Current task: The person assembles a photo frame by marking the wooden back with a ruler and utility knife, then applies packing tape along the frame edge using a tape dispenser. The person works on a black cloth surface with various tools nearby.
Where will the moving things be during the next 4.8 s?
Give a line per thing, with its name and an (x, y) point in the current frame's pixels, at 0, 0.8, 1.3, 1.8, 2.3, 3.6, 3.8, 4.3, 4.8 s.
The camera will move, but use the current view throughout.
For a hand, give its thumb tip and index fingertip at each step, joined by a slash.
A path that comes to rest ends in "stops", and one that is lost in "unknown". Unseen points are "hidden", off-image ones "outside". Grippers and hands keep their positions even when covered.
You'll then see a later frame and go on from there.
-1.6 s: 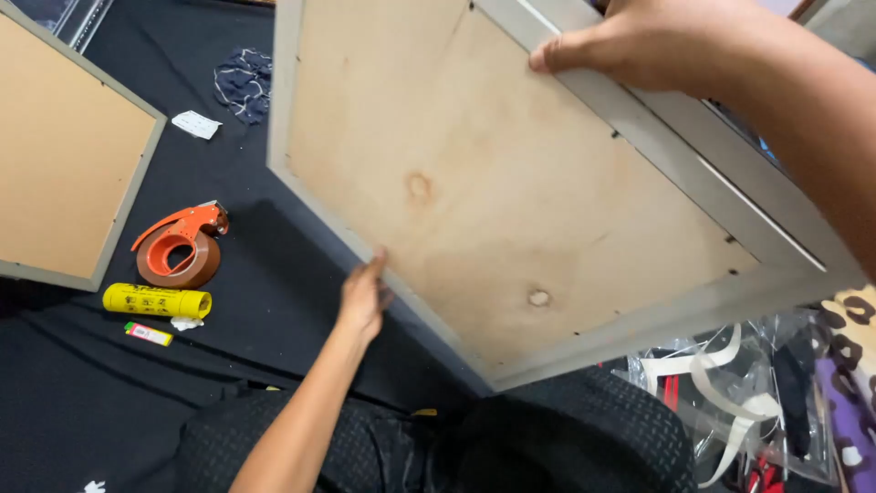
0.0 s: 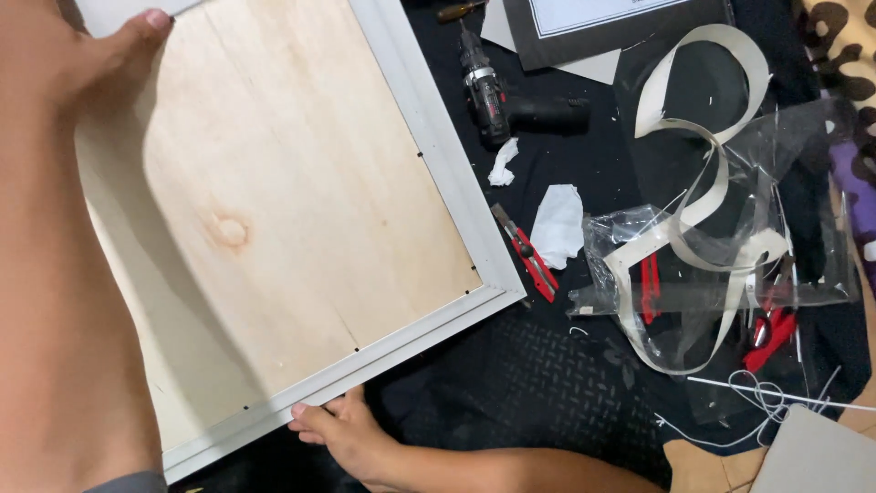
white photo frame with plywood back: (260, 205) (254, 255) (261, 242) stops
steel ruler: hidden hidden hidden hidden (832, 245) (832, 245) (821, 217) (822, 271) (765, 457)
right hand: (297, 405)/(325, 377) (298, 410)/(334, 415) (299, 388)/(308, 404) (319, 459)/(323, 485) (550, 365)/(518, 344) (774, 283)/(775, 283) (751, 267)/(764, 267) (809, 341)/(822, 340) (719, 460)/(698, 484)

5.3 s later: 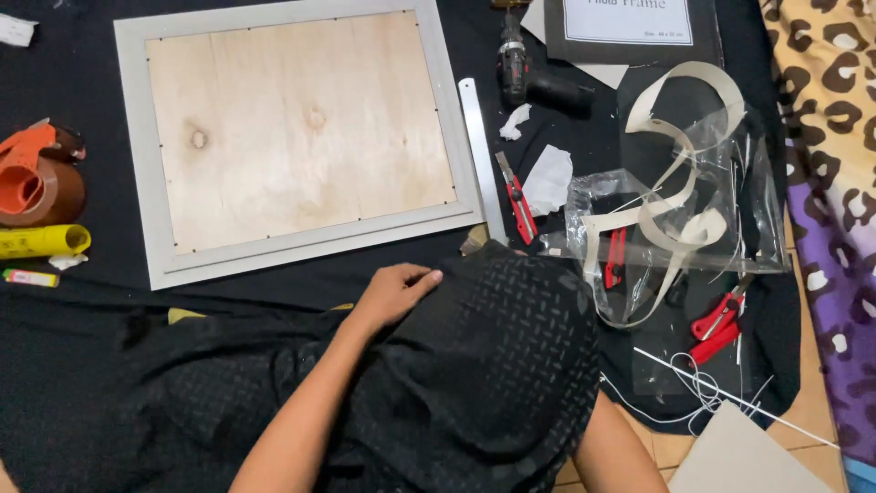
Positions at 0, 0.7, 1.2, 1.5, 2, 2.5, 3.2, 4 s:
steel ruler: (483, 171) (551, 45) (503, 105) (476, 166) (473, 141) (469, 135) (468, 146) (463, 165)
paintbrush with red-tipped yellow handle: (475, 240) (475, 240) (475, 240) hidden hidden hidden (494, 250) (598, 286)
left hand: (440, 269)/(434, 269) (530, 170)/(524, 174) (520, 169)/(527, 115) (468, 207)/(445, 169) (479, 215)/(464, 177) (476, 218)/(461, 175) (460, 198)/(464, 174) (459, 199)/(463, 176)
right hand: (513, 282)/(511, 296) (519, 221)/(519, 216) (526, 213)/(529, 225) (478, 247)/(482, 240) (476, 249)/(488, 227) (484, 247)/(490, 223) (488, 258)/(499, 239) (524, 260)/(538, 239)

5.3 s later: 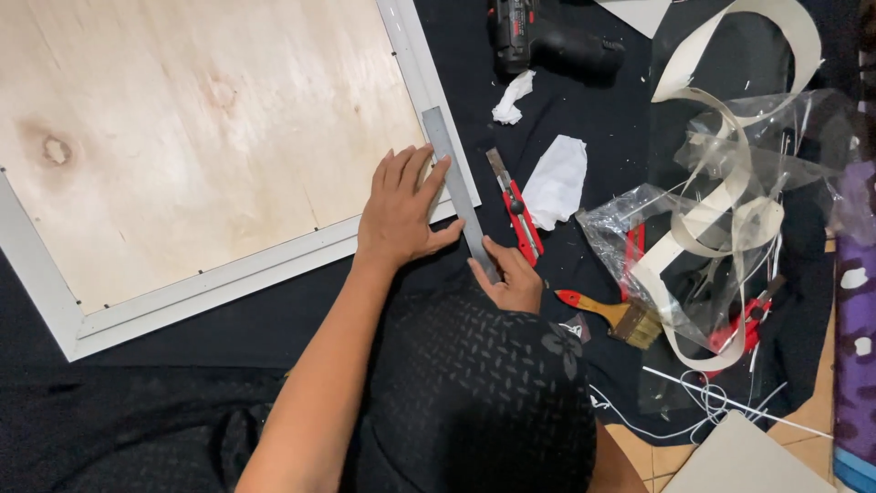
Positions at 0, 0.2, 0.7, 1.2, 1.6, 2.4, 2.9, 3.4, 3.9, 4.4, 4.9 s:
red utility knife with extended blade: (515, 207) (515, 207) (515, 207) (515, 207) (515, 207) (515, 207) (515, 207) (512, 197) (551, 94) (498, 83) (499, 81)
right hand: (470, 262)/(480, 238) (470, 261)/(482, 239) (474, 259)/(484, 238) (473, 270)/(482, 237) (481, 292)/(476, 241) (476, 290)/(475, 238) (472, 290)/(475, 240) (505, 207)/(521, 188) (534, 96)/(536, 66) (459, 72)/(425, 69) (453, 92)/(432, 102)

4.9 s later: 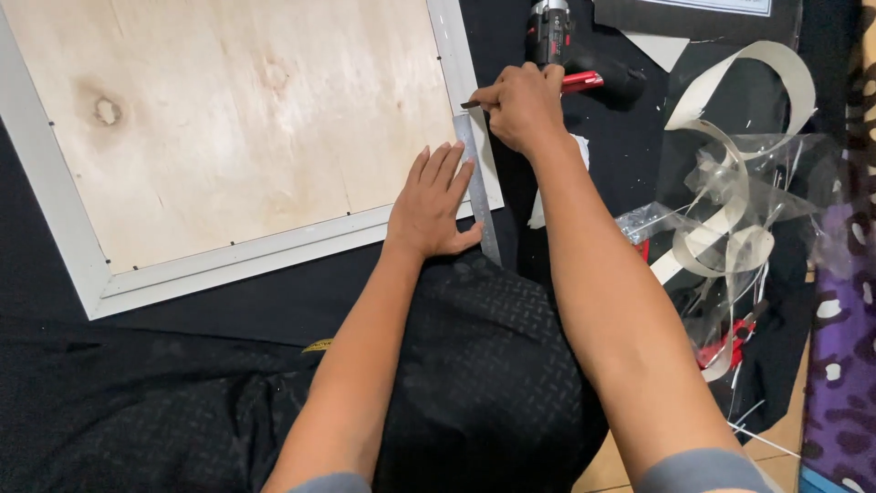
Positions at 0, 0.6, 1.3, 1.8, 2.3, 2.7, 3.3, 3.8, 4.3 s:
white photo frame with plywood back: (246, 89) (246, 89) (246, 89) (246, 89) (246, 89) (246, 89) (246, 89) (260, 63) (261, 77)
steel ruler: (480, 208) (481, 210) (482, 209) (485, 218) (484, 207) (484, 207) (484, 207) (496, 199) (195, 137)
red utility knife with extended blade: (537, 90) (532, 88) (533, 93) (533, 97) (525, 140) (521, 140) (514, 160) (521, 234) (260, 158)
left hand: (484, 224)/(473, 162) (484, 222)/(473, 161) (486, 221)/(473, 159) (483, 230)/(471, 198) (356, 350)/(355, 322) (356, 322)/(347, 287) (321, 312)/(312, 275) (91, 279)/(88, 285) (73, 232)/(86, 251)
right hand: (493, 96)/(470, 103) (489, 100)/(469, 109) (495, 112)/(470, 109) (504, 111)/(473, 117) (497, 122)/(487, 128) (492, 121)/(487, 133) (491, 110)/(504, 101) (495, 216)/(513, 207) outside/(144, 21)

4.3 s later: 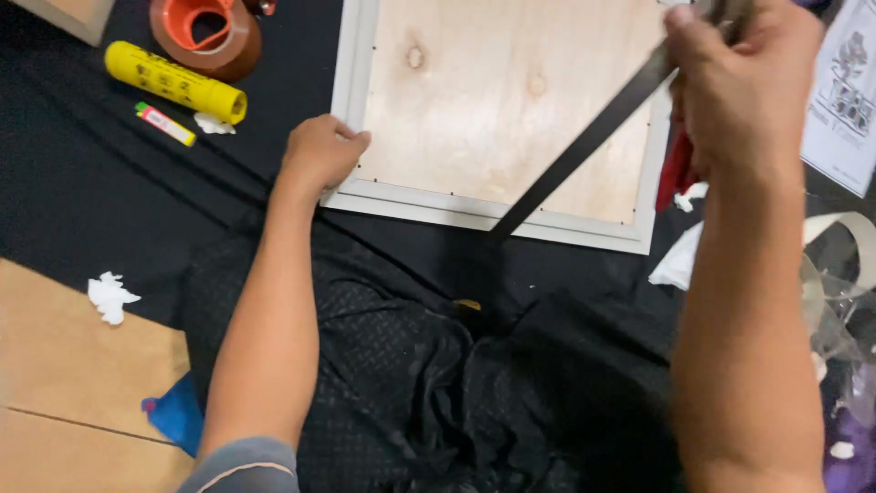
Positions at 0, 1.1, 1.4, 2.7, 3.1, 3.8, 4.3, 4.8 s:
steel ruler: (609, 116) (387, 280) (374, 271) (461, 341) (515, 240) (347, 236) stops
red utility knife with extended blade: (683, 148) (424, 259) (405, 259) (486, 342) (528, 274) (376, 260) stops
left hand: (366, 136)/(351, 154) (325, 145)/(304, 150) (340, 132)/(336, 152) (354, 278)/(320, 271) (350, 204)/(334, 195) (313, 132)/(317, 133) (335, 153)/(333, 140) (335, 154)/(337, 148)
right hand: (666, 14)/(680, 48) (400, 206)/(404, 204) (379, 216)/(378, 202) (471, 303)/(468, 296) (536, 224)/(529, 215) (353, 209)/(357, 209) (346, 217)/(356, 215) (345, 216)/(353, 217)

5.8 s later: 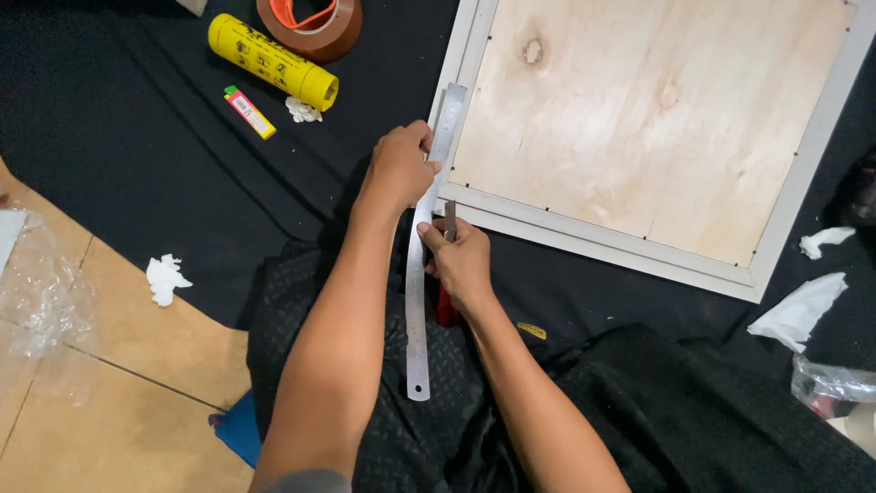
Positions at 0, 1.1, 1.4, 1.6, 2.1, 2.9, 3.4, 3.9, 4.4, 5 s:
steel ruler: (418, 241) (422, 247) (422, 247) (422, 245) (423, 250) (425, 248) (424, 244) (425, 254) (424, 250) (541, 265)
red utility knife with extended blade: (446, 268) (545, 83) (541, 85) (539, 97) (539, 75) (527, 77) (525, 78) (522, 93) (521, 77) outside
left hand: (435, 165)/(430, 156) (432, 168)/(434, 145) (433, 169)/(436, 142) (431, 167)/(434, 147) (433, 169)/(436, 144) (430, 171)/(435, 138) (429, 167)/(430, 131) (417, 161)/(430, 135) (420, 167)/(428, 146) (566, 178)/(550, 177)
right hand: (421, 225)/(428, 231) (501, 77)/(501, 99) (490, 79)/(485, 93) (505, 92)/(496, 100) (493, 75)/(494, 92) (471, 69)/(471, 84) (474, 88)/(478, 93) (479, 86)/(477, 94) (492, 65)/(484, 81) outside/(874, 218)

